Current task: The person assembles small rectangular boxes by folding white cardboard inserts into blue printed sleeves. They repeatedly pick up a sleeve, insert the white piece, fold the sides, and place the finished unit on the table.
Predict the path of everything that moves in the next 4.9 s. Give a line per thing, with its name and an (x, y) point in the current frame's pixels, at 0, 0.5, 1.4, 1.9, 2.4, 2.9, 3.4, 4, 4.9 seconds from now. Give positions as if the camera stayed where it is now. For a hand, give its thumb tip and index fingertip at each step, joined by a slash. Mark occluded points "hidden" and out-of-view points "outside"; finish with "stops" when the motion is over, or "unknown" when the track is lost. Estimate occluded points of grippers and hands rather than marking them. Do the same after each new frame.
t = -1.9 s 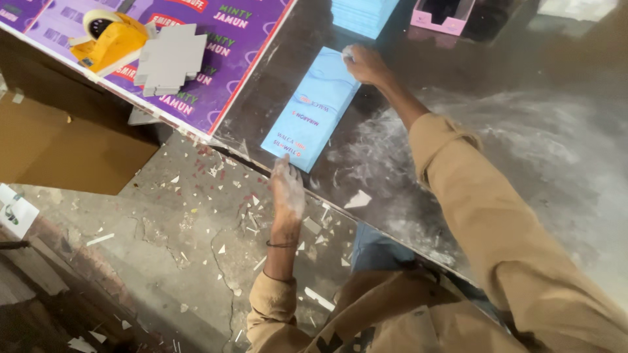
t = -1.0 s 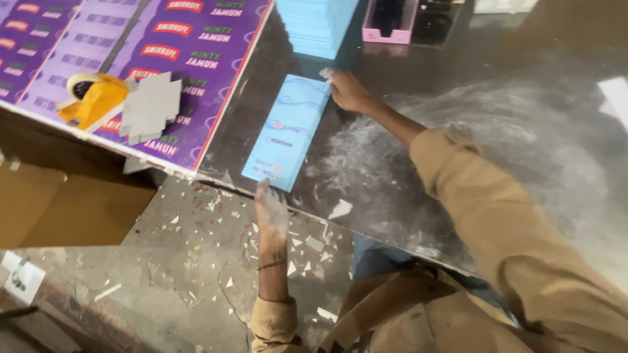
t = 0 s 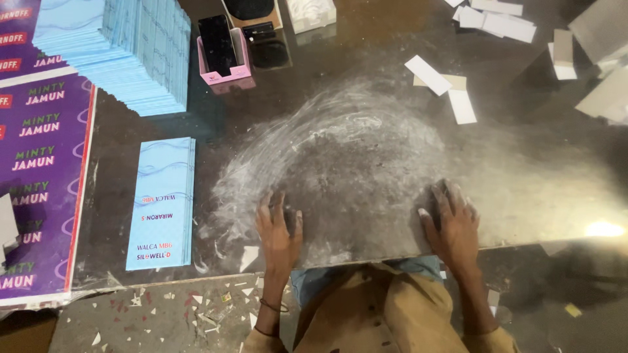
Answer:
left hand: (298, 213)/(281, 191) (306, 213)/(287, 192) (274, 197)/(243, 175) (403, 210)/(414, 179) (316, 139)/(305, 109) (391, 218)/(404, 185) (316, 191)/(298, 159) (362, 127)/(355, 98) (402, 159)/(416, 131)
right hand: (423, 214)/(436, 186) (409, 200)/(425, 164) (390, 222)/(397, 180) (457, 184)/(483, 159) (456, 186)/(483, 161) (467, 186)/(481, 165) (458, 183)/(478, 163) (461, 187)/(478, 165) (460, 188)/(479, 164)

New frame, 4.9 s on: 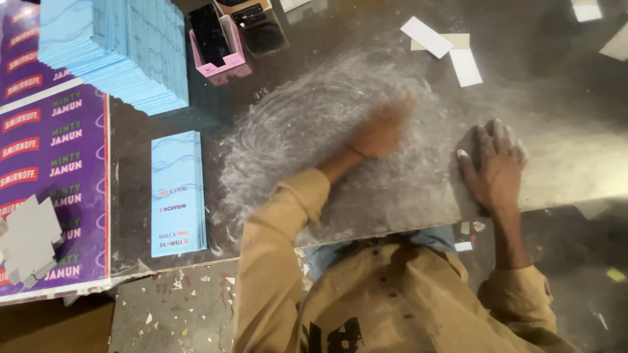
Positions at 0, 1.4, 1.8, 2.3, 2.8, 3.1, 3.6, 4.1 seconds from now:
left hand: (401, 130)/(413, 98) (371, 206)/(360, 168) (349, 205)/(332, 171) (350, 203)/(334, 170) (348, 201)/(333, 169) (348, 202)/(333, 169) (348, 201)/(333, 169) (419, 207)/(415, 167)
right hand: (461, 155)/(481, 127) (445, 171)/(454, 137) (395, 195)/(401, 158) (397, 195)/(405, 158) (396, 193)/(406, 158) (396, 193)/(405, 157) (394, 220)/(390, 189) (545, 219)/(565, 216)

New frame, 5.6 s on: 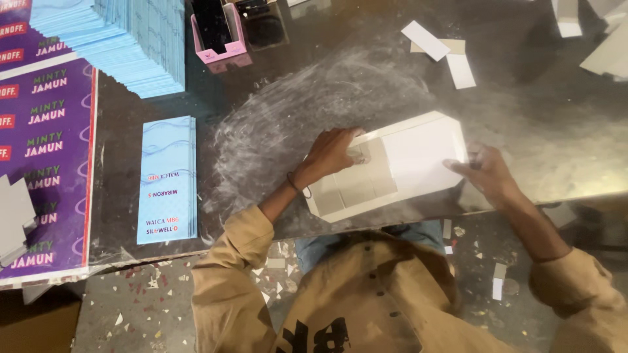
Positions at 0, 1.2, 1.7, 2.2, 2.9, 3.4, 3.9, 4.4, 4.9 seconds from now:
blue sleeve with white and grey cardboard panels: (386, 167) (374, 176) (377, 178) (374, 179) (377, 174) (367, 176) (371, 177) (404, 176) (439, 179)
left hand: (364, 162)/(363, 135) (362, 171)/(357, 145) (353, 178)/(349, 151) (343, 168)/(354, 152) (329, 180)/(330, 168) (324, 187)/(310, 178) (314, 177)/(312, 161) (362, 197)/(345, 166) (416, 233)/(400, 203)
right hand: (445, 163)/(450, 164) (394, 164)/(391, 139) (396, 165)/(392, 136) (395, 161)/(382, 145) (341, 188)/(343, 160) (359, 182)/(366, 152) (421, 151)/(419, 126) (458, 224)/(435, 233) (462, 229)/(464, 222)

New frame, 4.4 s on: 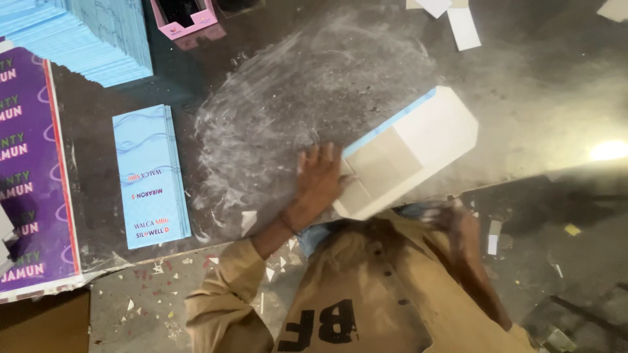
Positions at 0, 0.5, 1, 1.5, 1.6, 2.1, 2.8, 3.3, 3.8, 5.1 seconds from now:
blue sleeve with white and grey cardboard panels: (402, 155) (440, 154) (378, 139) (377, 139) (379, 142) (374, 147) (379, 144) (370, 145) (383, 155) (364, 143)
left hand: (358, 178)/(337, 145) (416, 212)/(398, 181) (348, 148)/(344, 94) (345, 147)/(336, 109) (339, 149)/(330, 116) (344, 143)/(348, 116) (314, 159)/(315, 138) (317, 157)/(313, 135) (345, 170)/(330, 165) (326, 84)/(328, 91)
right hand: (459, 198)/(435, 207) (464, 202)/(465, 194) (420, 122)/(409, 92) (394, 125)/(392, 103) (396, 126)/(393, 105) (393, 126)/(387, 119) (331, 166)/(331, 140) (420, 126)/(428, 96) (428, 193)/(420, 179) (383, 74)/(383, 87)

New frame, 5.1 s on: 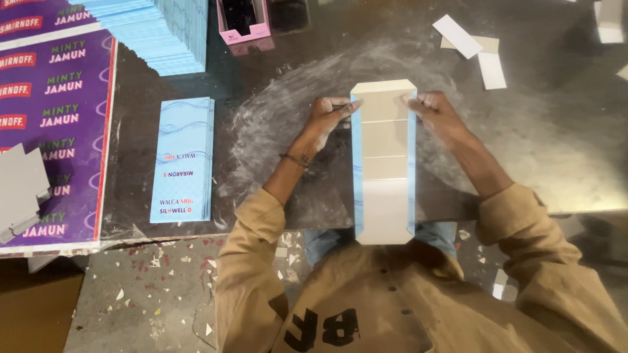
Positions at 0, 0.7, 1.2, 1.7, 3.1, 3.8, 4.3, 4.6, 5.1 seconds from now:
blue sleeve with white and grey cardboard panels: (384, 163) (380, 164) (379, 168) (382, 172) (384, 172) (381, 172) (388, 175) (419, 144) (382, 165)
left hand: (358, 103)/(359, 110) (356, 96)/(360, 97) (354, 118)/(351, 103) (355, 122)/(350, 106) (365, 141)/(366, 111) (351, 133)/(352, 105) (333, 144)/(322, 128) (351, 219)/(346, 211) (364, 119)/(366, 114)
right hand: (411, 104)/(409, 115) (401, 106)/(401, 114) (390, 118)/(387, 101) (389, 123)/(387, 104) (377, 140)/(380, 110) (458, 199)/(450, 206) (476, 216)/(452, 215) (451, 154)/(447, 161) (401, 128)/(394, 130)

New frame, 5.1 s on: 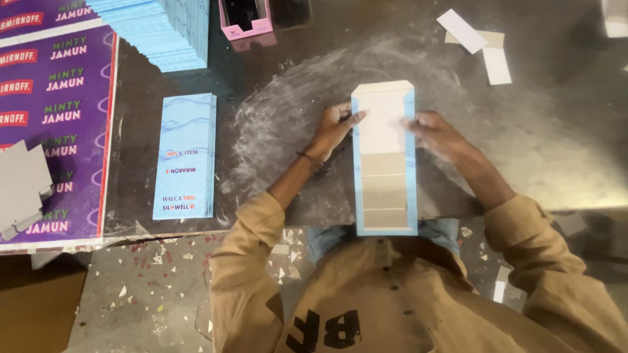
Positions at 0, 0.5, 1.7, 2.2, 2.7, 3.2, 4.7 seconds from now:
blue sleeve with white and grey cardboard panels: (385, 159) (382, 166) (384, 173) stops
left hand: (367, 113)/(368, 107) (361, 113)/(363, 113) (362, 131)/(359, 107) (361, 133)/(364, 109) (361, 133)/(364, 111) (363, 134)/(364, 115) (356, 145)/(356, 112)
right hand: (404, 121)/(397, 123) (407, 106)/(408, 112) (399, 122)/(408, 111) (399, 122)/(404, 109) (398, 130)/(402, 107) (400, 129)/(406, 110) (371, 148)/(372, 118)

